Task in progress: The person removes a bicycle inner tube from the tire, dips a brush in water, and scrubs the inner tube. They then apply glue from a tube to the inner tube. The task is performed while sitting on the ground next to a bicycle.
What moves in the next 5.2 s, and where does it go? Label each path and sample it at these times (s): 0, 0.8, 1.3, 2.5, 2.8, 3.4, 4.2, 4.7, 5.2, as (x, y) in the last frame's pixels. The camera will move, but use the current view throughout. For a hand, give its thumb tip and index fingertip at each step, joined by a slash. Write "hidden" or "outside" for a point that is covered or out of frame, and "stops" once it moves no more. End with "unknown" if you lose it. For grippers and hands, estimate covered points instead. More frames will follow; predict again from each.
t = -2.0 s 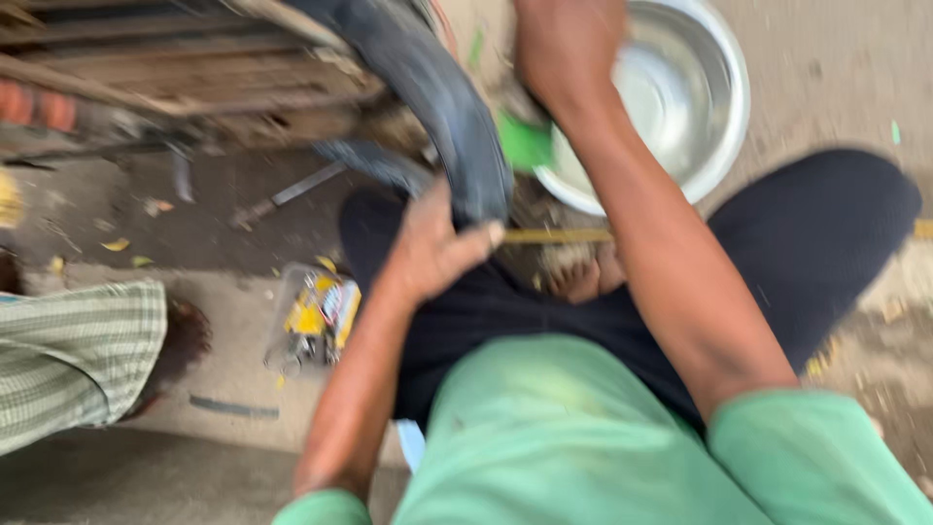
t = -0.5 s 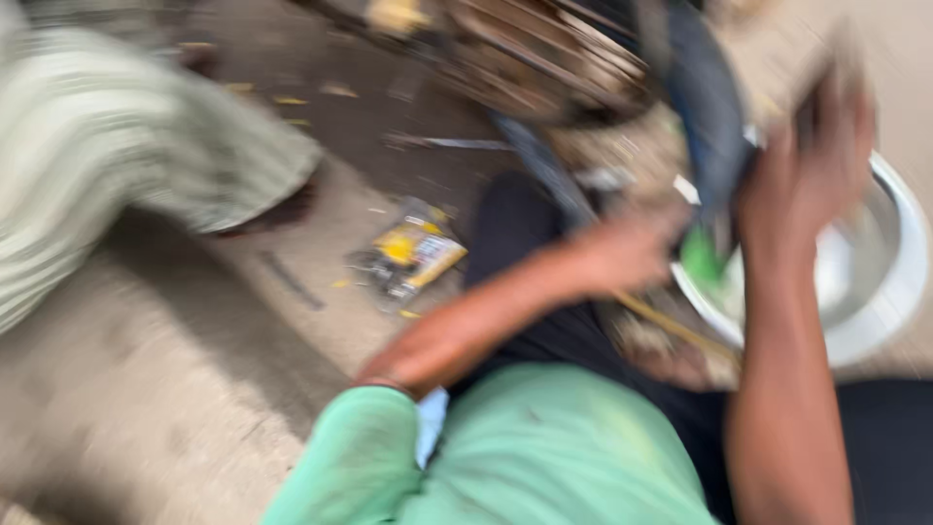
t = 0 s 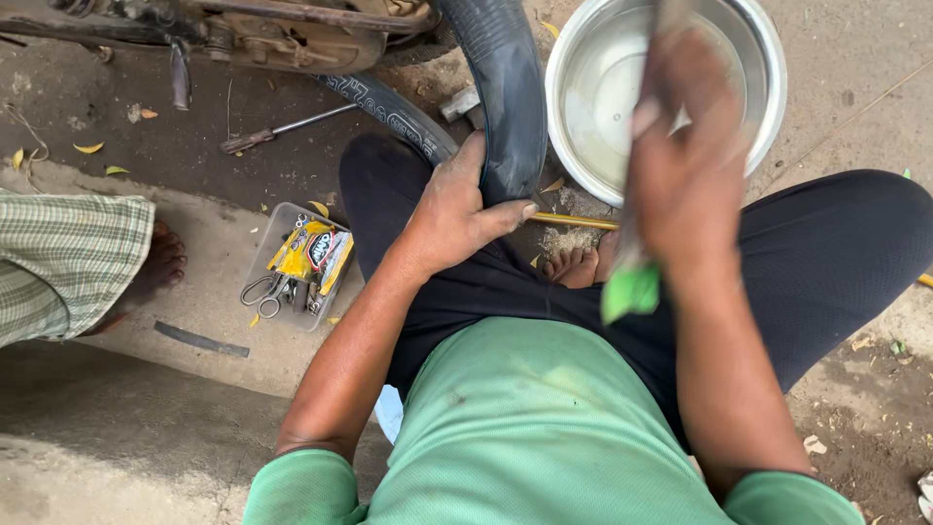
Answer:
black rubber inner tube: (513, 124) (522, 123) (521, 130) (510, 107) (491, 110) (480, 32) (497, 80) (485, 84) (482, 105)
green-tipped sandpaper stick: (649, 168) (611, 61) hidden (638, 60) (544, 196) (528, 180) (544, 106) (545, 70) (588, 44)
left hand: (527, 212)/(499, 143) (532, 203)/(513, 145) (538, 204)/(513, 154) (518, 205)/(507, 146) (513, 201)/(505, 141) (517, 137)/(507, 87) (508, 166)/(493, 127) (500, 175)/(484, 134) (503, 187)/(481, 127)
right hand: (633, 138)/(656, 82) outside unknown

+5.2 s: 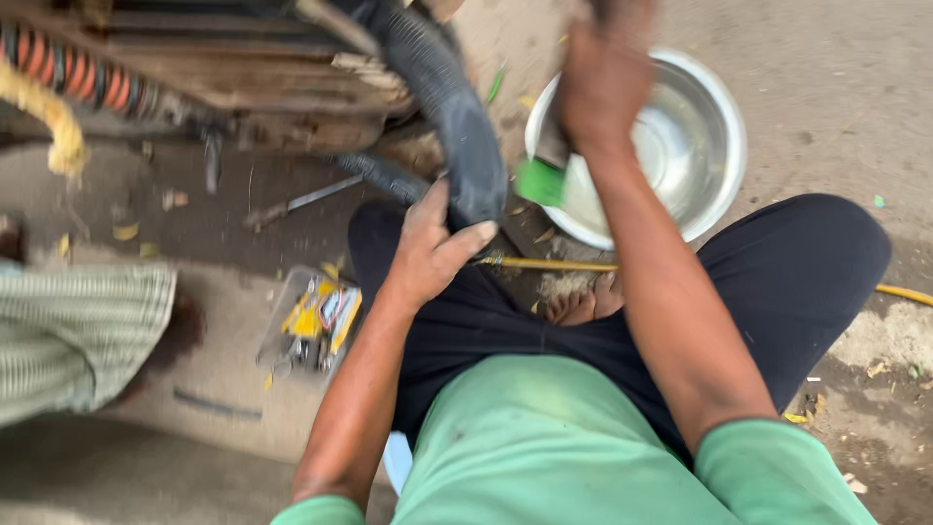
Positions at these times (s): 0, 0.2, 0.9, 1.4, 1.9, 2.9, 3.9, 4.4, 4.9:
black rubber inner tube: (472, 153) (467, 153) (489, 146) (485, 130) (474, 172) (485, 160) (475, 142) (480, 134) (474, 152)
green-tipped sandpaper stick: (561, 102) (573, 145) (574, 178) (523, 237) (608, 153) (582, 125) (512, 193) (528, 134) (538, 120)
left hand: (493, 220)/(472, 171) (502, 221)/(448, 158) (501, 225)/(476, 159) (502, 231)/(477, 172) (507, 244)/(461, 174) (503, 232)/(486, 175) (499, 228)/(492, 183) stops
right hand: (574, 30)/(587, 14) (580, 113)/(589, 83) (568, 71)/(574, 52) (527, 142)/(549, 93) (619, 114)/(617, 92) (589, 55)/(606, 24) (522, 121)/(536, 90) (544, 91)/(552, 69) (544, 36)/(558, 45)

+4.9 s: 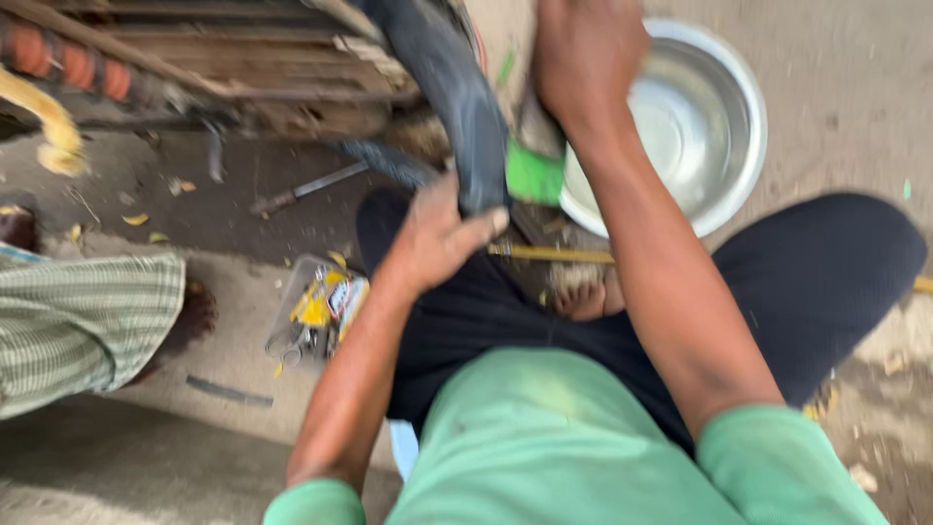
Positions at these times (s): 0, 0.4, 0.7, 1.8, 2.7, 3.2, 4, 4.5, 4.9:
black rubber inner tube: (475, 131) (479, 136) (476, 95) (491, 122) (480, 125) (493, 124) (483, 124) (488, 133) (484, 113)
green-tipped sandpaper stick: (542, 95) (584, 140) (522, 112) (589, 141) (549, 210) (506, 258) (572, 173) (606, 129) (484, 233)
left hand: (501, 211)/(490, 165) (501, 215)/(462, 152) (507, 221)/(477, 163) (497, 202)/(474, 178) (490, 210)/(460, 143) (493, 220)/(466, 179) (485, 208)/(470, 163) (487, 221)/(469, 177) (492, 219)/(477, 174)
right hand: (549, 1)/(564, 12) (583, 90)/(595, 47) (522, 41)/(538, 32) (595, 93)/(636, 49) (542, 133)/(543, 86) (544, 116)/(555, 94) unknown

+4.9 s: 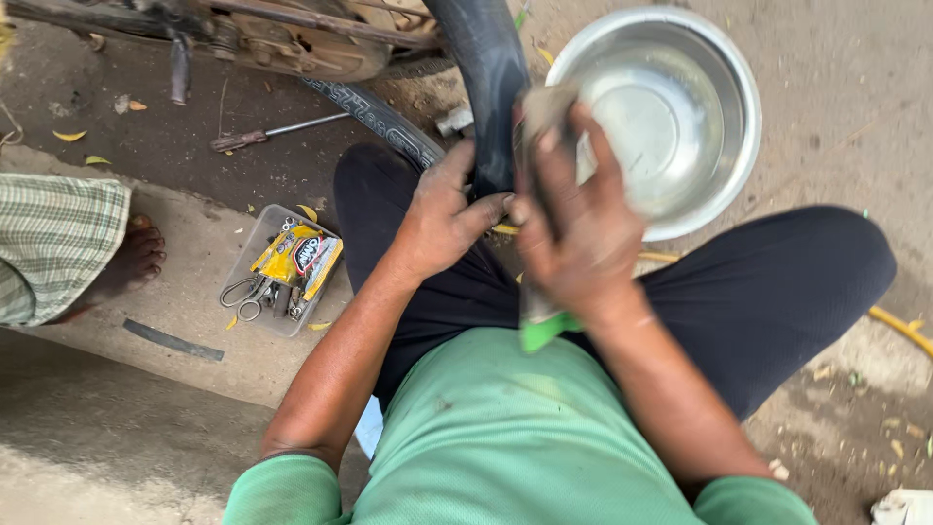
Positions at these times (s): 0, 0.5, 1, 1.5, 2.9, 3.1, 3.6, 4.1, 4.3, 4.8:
black rubber inner tube: (496, 99) (558, 116) (542, 123) (542, 123) (542, 123) (542, 123) (542, 123) (541, 137) (540, 152) (523, 151)
green-tipped sandpaper stick: (542, 216) (636, 231) (134, 284) (182, 297) (262, 273) stops
red and yellow glue tube: hidden hidden hidden (299, 240) hidden (299, 210) (608, 197) (697, 145) (633, 194) (590, 230)
small black glue cap: hidden hidden hidden hidden hidden hidden (611, 131) (723, 70) (619, 147) (523, 226)
yellow patch packet: (299, 255) (299, 255) (299, 255) (286, 217) (277, 230) (290, 237) (329, 257) stops
left hand: (506, 206)/(497, 159) (497, 227)/(470, 156) (241, 240)/(237, 225) (271, 251)/(259, 230) (302, 246)/(304, 246) (295, 229)/(288, 216) (571, 269)/(581, 239) (576, 175)/(511, 102) (546, 222)/(494, 144) (529, 240)/(529, 217)
right hand: (536, 135)/(561, 83) (587, 160)/(594, 131) (536, 219)/(540, 181) (516, 222)/(517, 176) (509, 274)/(513, 230) (498, 264)/(507, 245) (628, 195)/(607, 195) (695, 167)/(690, 140) (637, 216)/(620, 179) (610, 238)/(592, 212)

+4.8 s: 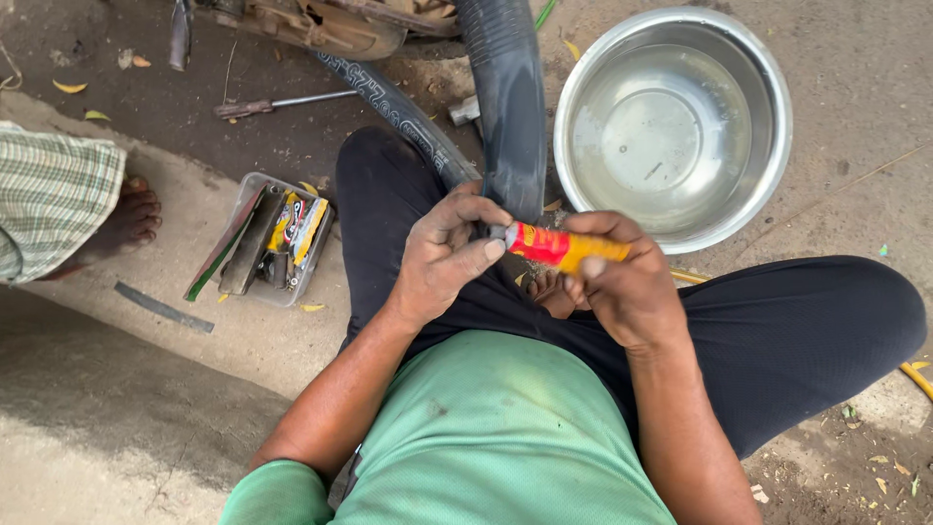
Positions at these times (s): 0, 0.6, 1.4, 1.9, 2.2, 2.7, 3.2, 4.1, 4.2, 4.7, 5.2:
black rubber inner tube: (515, 146) (522, 141) (537, 143) (540, 143) (532, 141) (526, 145) (525, 144) (531, 153) (516, 150) (520, 131) (515, 134)
red and yellow glue tube: (566, 248) (652, 167) (623, 164) (635, 221) (599, 235) (633, 189) (619, 196) (659, 224) (695, 231) (626, 211) (553, 190)
small black glue cap: (497, 235) (508, 247) (510, 245) (511, 235) (512, 232) (521, 241) (515, 235) hidden hidden hidden hidden
left hand: (502, 250)/(505, 225) (510, 262)/(516, 239) (510, 262)/(520, 241) (516, 251)/(516, 230) (524, 247)/(518, 229) (530, 255)/(522, 235) (524, 249)/(523, 235) (532, 257)/(493, 216) (530, 240)/(477, 182) (515, 228)/(499, 174) (522, 228)/(495, 169)
right hand: (586, 258)/(573, 226) (725, 177)/(700, 147) (683, 180)/(667, 148) (692, 230)/(674, 204) (656, 244)/(635, 221) (690, 197)/(671, 166) (639, 216)/(656, 190) (694, 203)/(666, 199) (717, 192)/(693, 173) (564, 226)/(507, 175) (544, 205)/(501, 161)

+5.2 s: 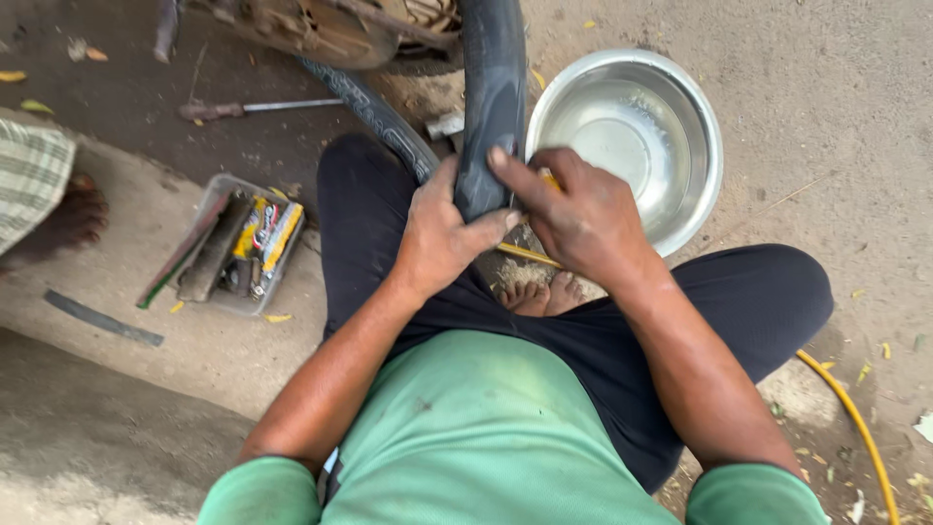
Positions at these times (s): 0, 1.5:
right hand: (536, 197)/(503, 151) (556, 210)/(521, 163)

